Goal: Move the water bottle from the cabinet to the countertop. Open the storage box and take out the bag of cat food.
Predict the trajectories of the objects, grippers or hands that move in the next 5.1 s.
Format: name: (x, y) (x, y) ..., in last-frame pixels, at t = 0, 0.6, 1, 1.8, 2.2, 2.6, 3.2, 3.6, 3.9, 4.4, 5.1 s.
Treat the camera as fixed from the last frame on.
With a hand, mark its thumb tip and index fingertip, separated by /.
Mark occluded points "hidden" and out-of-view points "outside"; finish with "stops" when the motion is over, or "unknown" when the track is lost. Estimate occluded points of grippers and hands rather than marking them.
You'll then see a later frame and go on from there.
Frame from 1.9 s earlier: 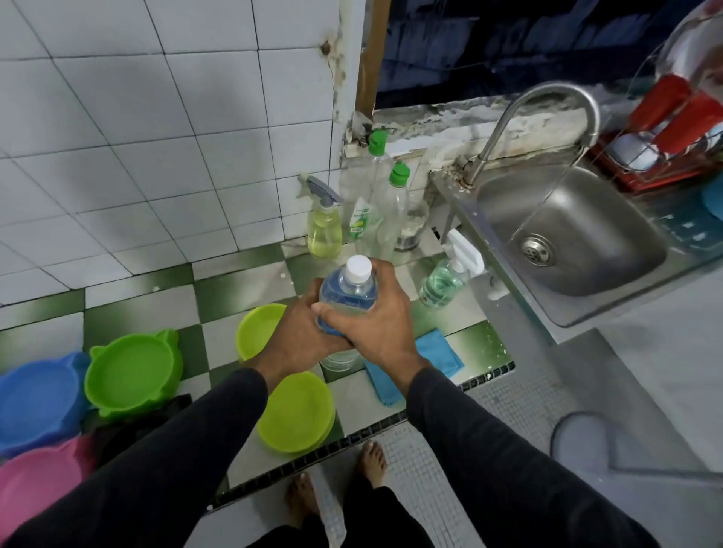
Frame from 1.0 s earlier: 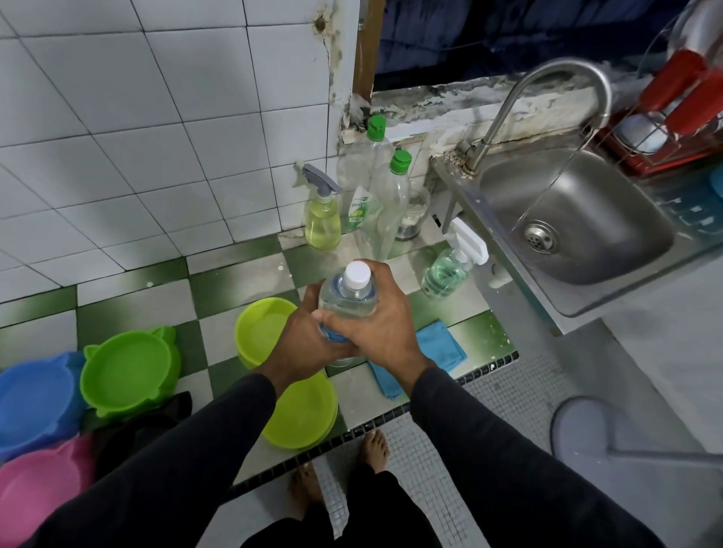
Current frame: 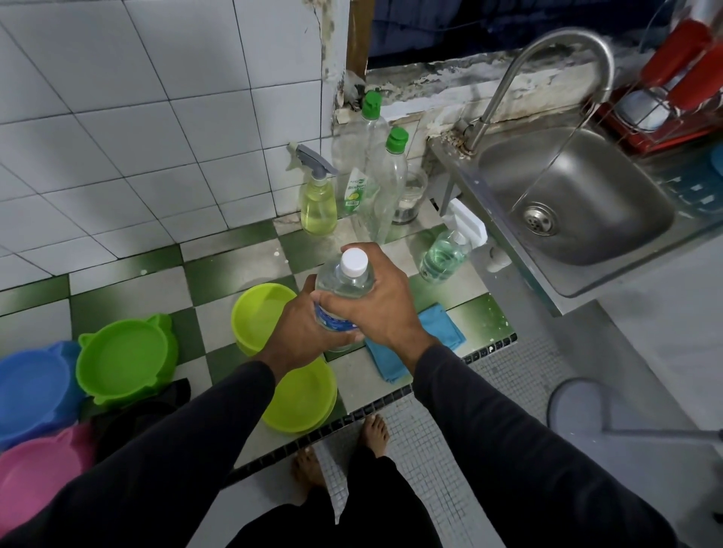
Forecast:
clear water bottle with blue label and white cap: (342, 297) (344, 298) (338, 315) stops
left hand: (367, 335)/(346, 287) (354, 342)/(329, 279) (316, 378)/(281, 314) outside outside outside unknown
right hand: (315, 294)/(345, 257) (316, 310)/(351, 255) (349, 348)/(373, 289) outside/(311, 442) outside outside outside outside outside outside outside

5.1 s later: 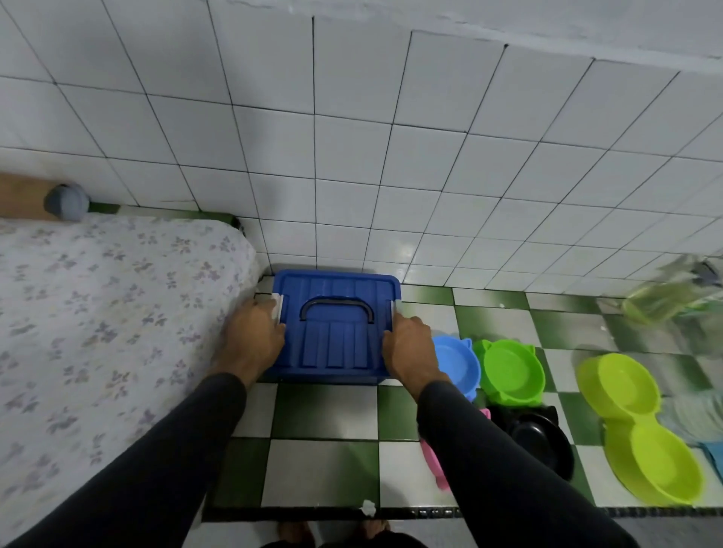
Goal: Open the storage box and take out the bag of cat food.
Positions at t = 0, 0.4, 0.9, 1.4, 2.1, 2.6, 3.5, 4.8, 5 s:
blue storage box lid with black handle: (334, 322) (335, 322) (336, 323) (336, 324) (336, 324) (324, 307) (90, 316) (76, 321) (76, 321)
light blue bag of cat food: hidden hidden hidden hidden hidden hidden (318, 325) (336, 324) (346, 325)
left hand: (282, 324)/(270, 305) (277, 321)/(271, 308) (276, 320)/(278, 318) (261, 317)/(258, 304) (274, 313)/(270, 309) (246, 294)/(246, 299) outside (319, 303)/(325, 301) (336, 315)/(332, 319)
right hand: (389, 330)/(395, 323) (396, 329)/(394, 323) (398, 323)/(405, 313) (412, 321)/(411, 315) (401, 321)/(402, 313) (390, 294)/(392, 287) (132, 308)/(147, 306) (349, 334)/(352, 317) (355, 349)/(352, 328)

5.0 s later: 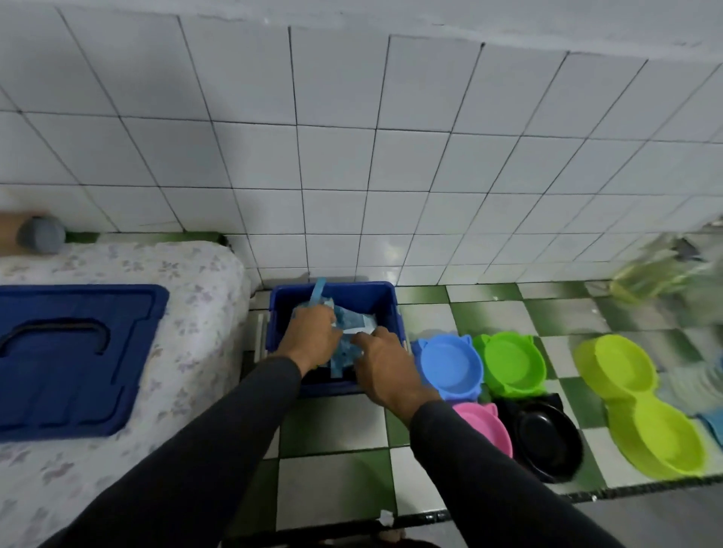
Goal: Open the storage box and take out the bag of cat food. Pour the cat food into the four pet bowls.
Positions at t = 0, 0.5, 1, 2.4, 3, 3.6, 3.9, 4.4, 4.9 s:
light blue bag of cat food: (348, 334) (355, 329) (357, 324) (367, 321) (365, 331) (355, 334) (353, 333) (359, 338) (348, 326)
left hand: (336, 324)/(332, 330) (339, 334)/(335, 319) (355, 306)/(341, 319) (366, 329)/(333, 321) (328, 344)/(323, 336) (316, 337)/(314, 330) (323, 345)/(317, 340) (314, 345)/(310, 338) (284, 328)/(287, 311)
right hand: (359, 357)/(353, 337) (337, 374)/(332, 347) (366, 347)/(374, 341) (376, 306)/(370, 279) (369, 315)/(366, 290) (384, 326)/(358, 304) (385, 318)/(360, 313) (390, 310)/(376, 299) (392, 293)/(376, 294)

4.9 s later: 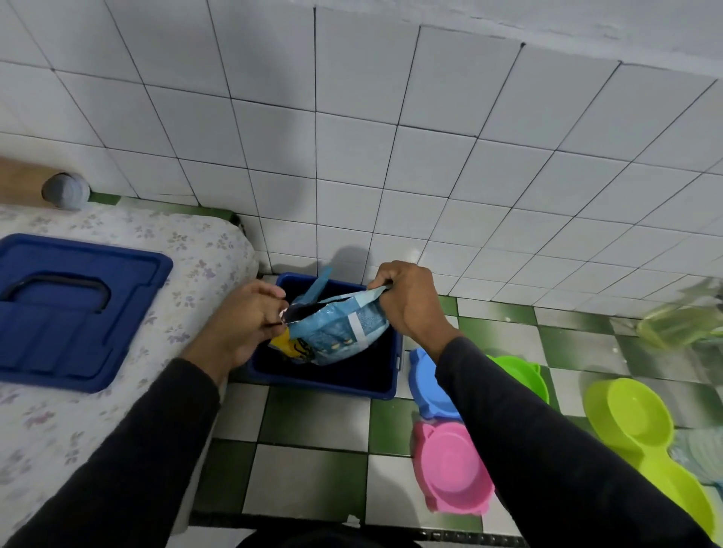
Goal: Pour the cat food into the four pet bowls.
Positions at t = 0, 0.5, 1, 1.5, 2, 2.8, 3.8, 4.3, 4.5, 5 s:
light blue bag of cat food: (338, 325) (344, 300) (360, 316) (483, 358) (536, 393) (549, 387) (533, 381) (527, 381) stops
left hand: (277, 315)/(283, 299) (309, 328)/(313, 303) (337, 338)/(344, 311) (445, 374)/(461, 355) (499, 414)/(508, 395) (536, 411)/(526, 385) (524, 397)/(517, 379) (526, 398)/(521, 380) (526, 399)/(517, 379) (528, 406)/(529, 388)
right hand: (391, 298)/(374, 297) (400, 290)/(381, 282) (427, 306)/(415, 296) (546, 341)/(555, 342) (604, 379)/(599, 374) (605, 370)/(585, 360) (553, 355)/(548, 355) (529, 351)/(528, 350) (523, 351)/(527, 351) (513, 353)/(518, 352)

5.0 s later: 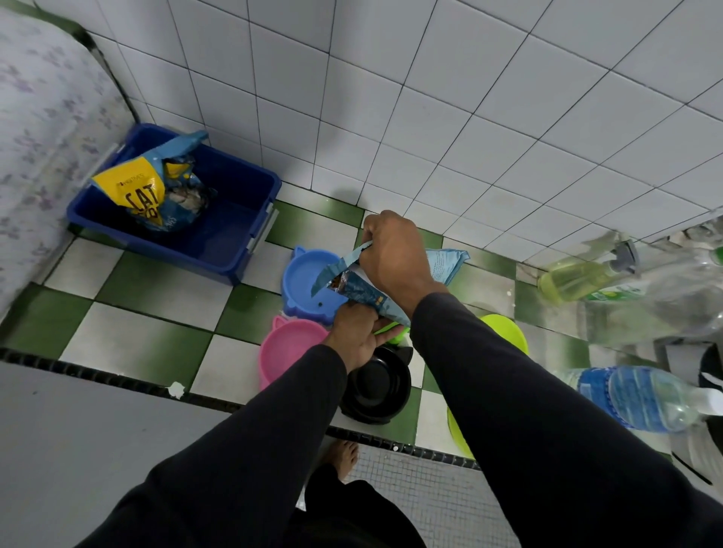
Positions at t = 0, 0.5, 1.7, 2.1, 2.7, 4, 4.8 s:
light blue bag of cat food: (375, 286) (374, 284) (375, 283) (375, 282) (379, 280) (386, 287) (426, 293)
left hand: (380, 313)/(386, 296) (380, 312)/(387, 296) (379, 309)/(386, 293) (378, 306)/(385, 291) (379, 300)/(387, 289) (375, 295)/(390, 292) (410, 304)/(419, 286)
right hand: (367, 251)/(366, 248) (363, 248)/(363, 245) (359, 247)/(361, 246) (360, 245)/(362, 243) (365, 240)/(366, 237) (383, 255)/(389, 249) (468, 265)/(456, 260)

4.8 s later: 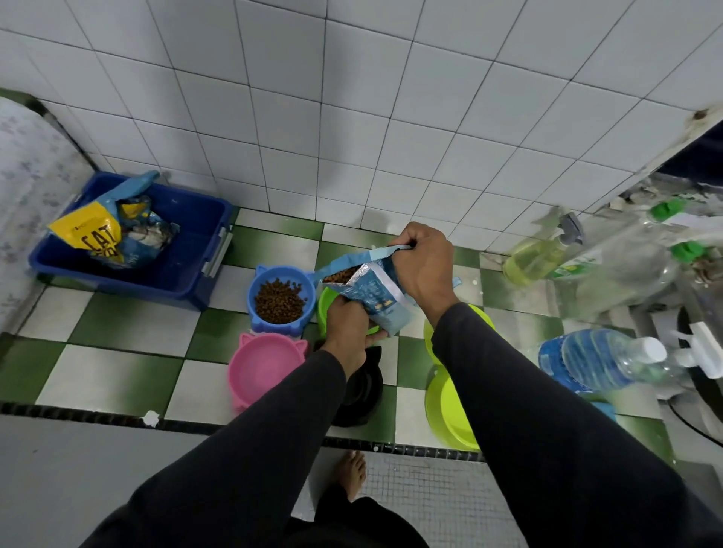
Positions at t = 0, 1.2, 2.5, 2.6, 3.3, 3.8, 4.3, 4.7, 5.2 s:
light blue bag of cat food: (375, 289) (406, 316) (401, 317) (401, 317) (403, 315) (405, 316) (407, 316) stops
left hand: (363, 302)/(371, 285) (395, 331)/(406, 321) (396, 329)/(407, 326) (395, 328)/(407, 324) (398, 327)/(410, 323) (396, 325)/(408, 319) (401, 327)/(413, 323) stops
right hand: (407, 257)/(394, 253) (403, 280)/(402, 278) (395, 279)/(392, 274) (395, 279)/(392, 273) (390, 277)/(393, 270) (393, 279)/(396, 273) stops

